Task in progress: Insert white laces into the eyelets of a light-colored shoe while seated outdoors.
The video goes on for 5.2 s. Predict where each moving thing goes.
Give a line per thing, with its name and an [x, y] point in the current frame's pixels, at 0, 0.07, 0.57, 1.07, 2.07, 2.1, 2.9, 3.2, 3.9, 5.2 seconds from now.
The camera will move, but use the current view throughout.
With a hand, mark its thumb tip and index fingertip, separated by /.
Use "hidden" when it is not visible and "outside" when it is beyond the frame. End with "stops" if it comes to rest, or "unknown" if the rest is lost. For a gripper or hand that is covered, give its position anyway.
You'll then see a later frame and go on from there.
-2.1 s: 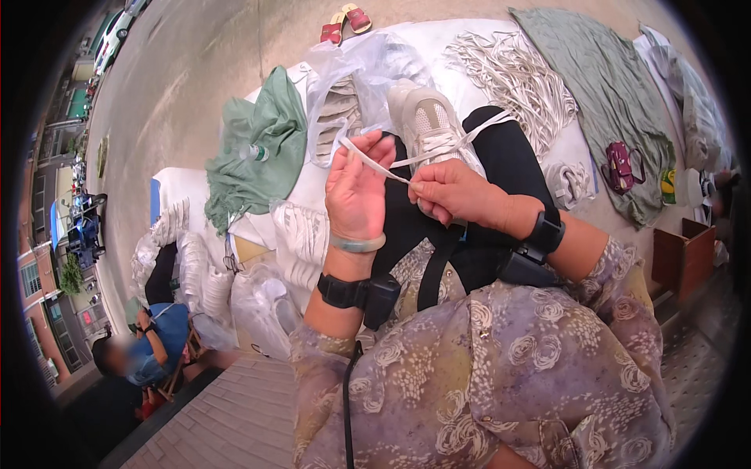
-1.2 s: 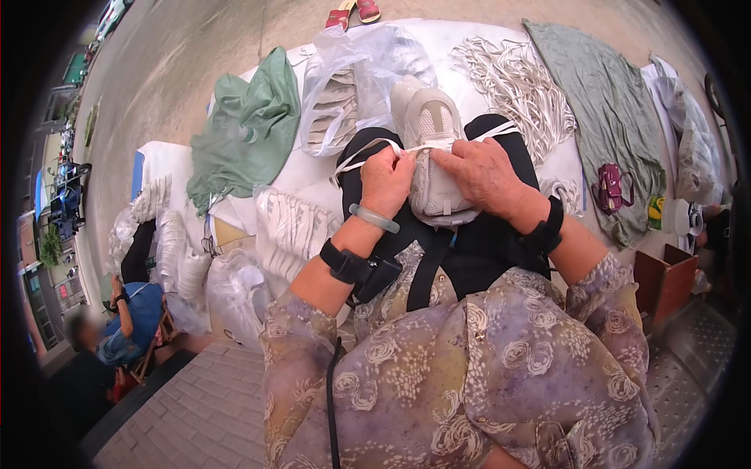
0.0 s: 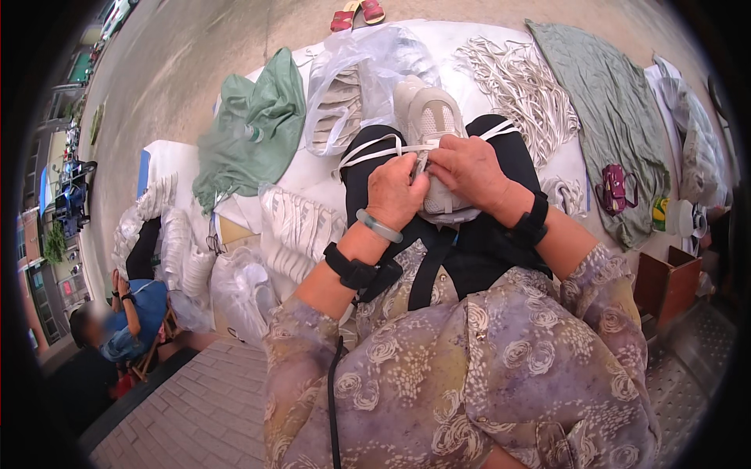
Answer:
white flat shoelace: [422, 148] [421, 148] [408, 145] [453, 154] [438, 148] [438, 148] [449, 154] [464, 143] [460, 141] [435, 156]
left hand: [424, 176]/[415, 163] [421, 172]/[417, 159] [417, 164]/[421, 151] [426, 169]/[424, 162] [396, 156]/[407, 165] [399, 152]/[412, 162] [410, 156]/[411, 151] [447, 156]/[444, 151] [449, 156]/[446, 148] [383, 181]/[380, 184]
right hand: [437, 169]/[437, 164] [434, 168]/[436, 163] [427, 166]/[428, 164] [616, 220]/[620, 225] [469, 172]/[468, 167] [469, 172]/[470, 168] [573, 208]/[574, 198] [471, 184]/[478, 151] [464, 165]/[456, 150] [473, 176]/[472, 155]

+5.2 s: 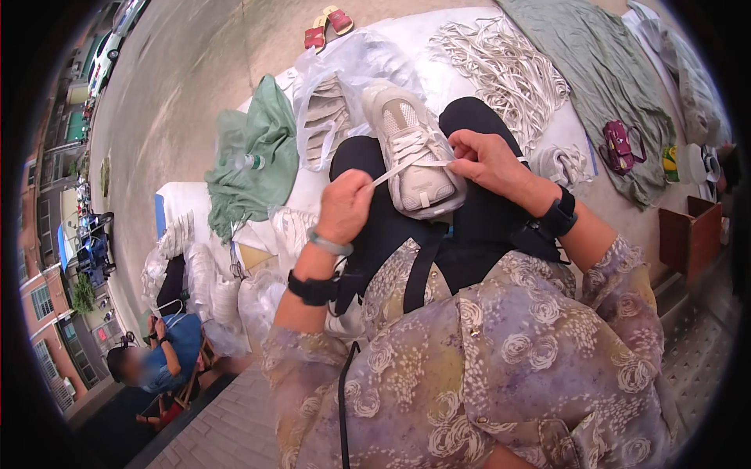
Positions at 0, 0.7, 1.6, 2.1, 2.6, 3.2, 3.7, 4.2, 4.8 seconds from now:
left hand: [368, 187]/[366, 191] [330, 218]/[329, 216] [295, 241]/[301, 253] [369, 147]/[377, 153] [364, 164]/[374, 171] [385, 176]/[384, 176] [388, 161]/[387, 160] [388, 160]/[387, 158] [412, 179]/[387, 165]
right hand: [454, 165]/[452, 144] [526, 144]/[524, 139] [584, 166]/[586, 173] [441, 122]/[431, 123] [451, 137]/[450, 140] [447, 142]/[449, 142] [438, 162]/[446, 154] [426, 168]/[411, 154] [427, 167]/[411, 152]

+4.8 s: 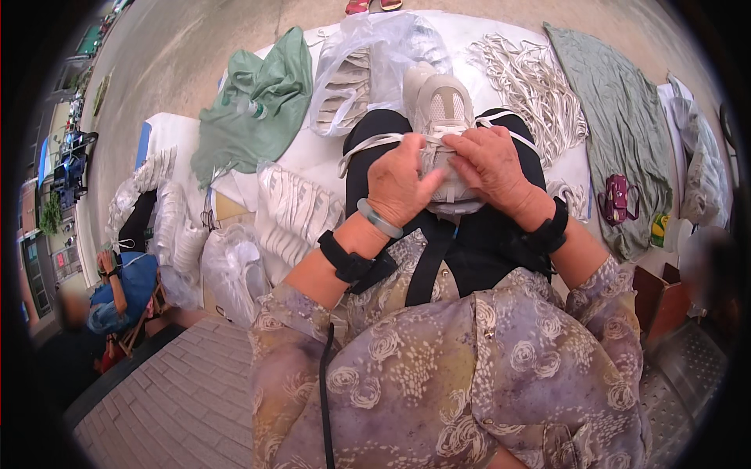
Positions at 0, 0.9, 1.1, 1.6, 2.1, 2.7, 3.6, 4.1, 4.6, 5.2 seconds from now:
white flat shoelace: [434, 140] [429, 138] [447, 142] [462, 143] [458, 138] [457, 137] [461, 135] [458, 136] [454, 136] [449, 133]
left hand: [438, 169]/[419, 147] [423, 163]/[425, 148] [425, 168]/[423, 155] [548, 206]/[545, 197] [466, 182]/[466, 183] [440, 164]/[441, 158] [433, 164]/[436, 161] [433, 163]/[435, 156] [437, 154]/[436, 147] [442, 155]/[441, 147]
right hand: [457, 162]/[449, 142] [443, 164]/[443, 166] [532, 188]/[542, 192] [568, 222]/[581, 223] [520, 202]/[532, 201] [480, 179]/[483, 161] [471, 179]/[478, 163] [473, 181]/[478, 162] [473, 175]/[478, 159] [460, 157]/[459, 154]

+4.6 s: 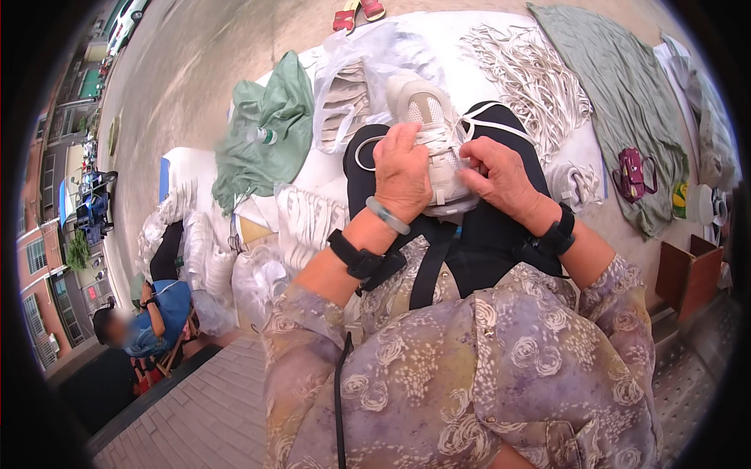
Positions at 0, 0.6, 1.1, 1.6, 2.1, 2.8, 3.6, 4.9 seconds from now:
white flat shoelace: [439, 140] [434, 136] [447, 147] [446, 145] [438, 143] [446, 146] [457, 136] [427, 146]
left hand: [424, 159]/[423, 153] [431, 159]/[429, 152] [409, 152]/[408, 137] [419, 152]/[420, 140] [398, 137]/[397, 129] [407, 144]/[410, 145] [443, 154]/[443, 150] [274, 245]/[269, 246]
right hand: [463, 175]/[466, 158] [449, 158]/[447, 156] [585, 170]/[589, 172] [499, 170]/[494, 152] [477, 160]/[478, 153] [592, 196]/[592, 188] [466, 167]/[470, 158] [460, 170]/[462, 143]

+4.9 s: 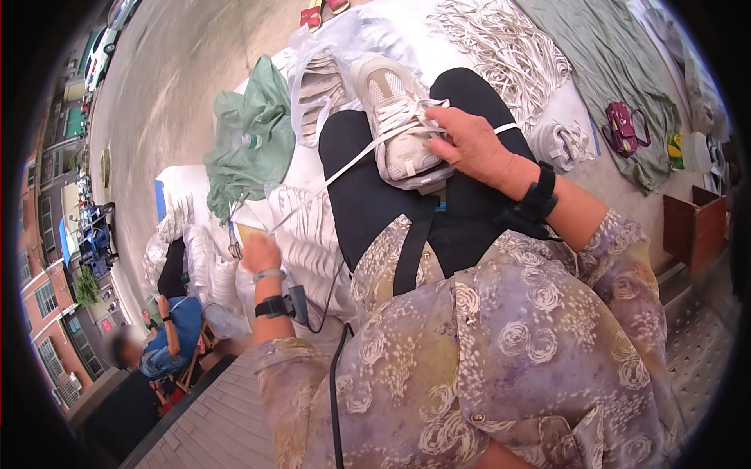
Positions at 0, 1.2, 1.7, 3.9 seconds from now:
left hand: [267, 244]/[263, 246] [334, 180]/[326, 186] [299, 206]/[302, 216] [392, 151]/[392, 140]
right hand: [431, 139]/[429, 112] [439, 113]/[435, 107] [446, 120]/[447, 120] unknown

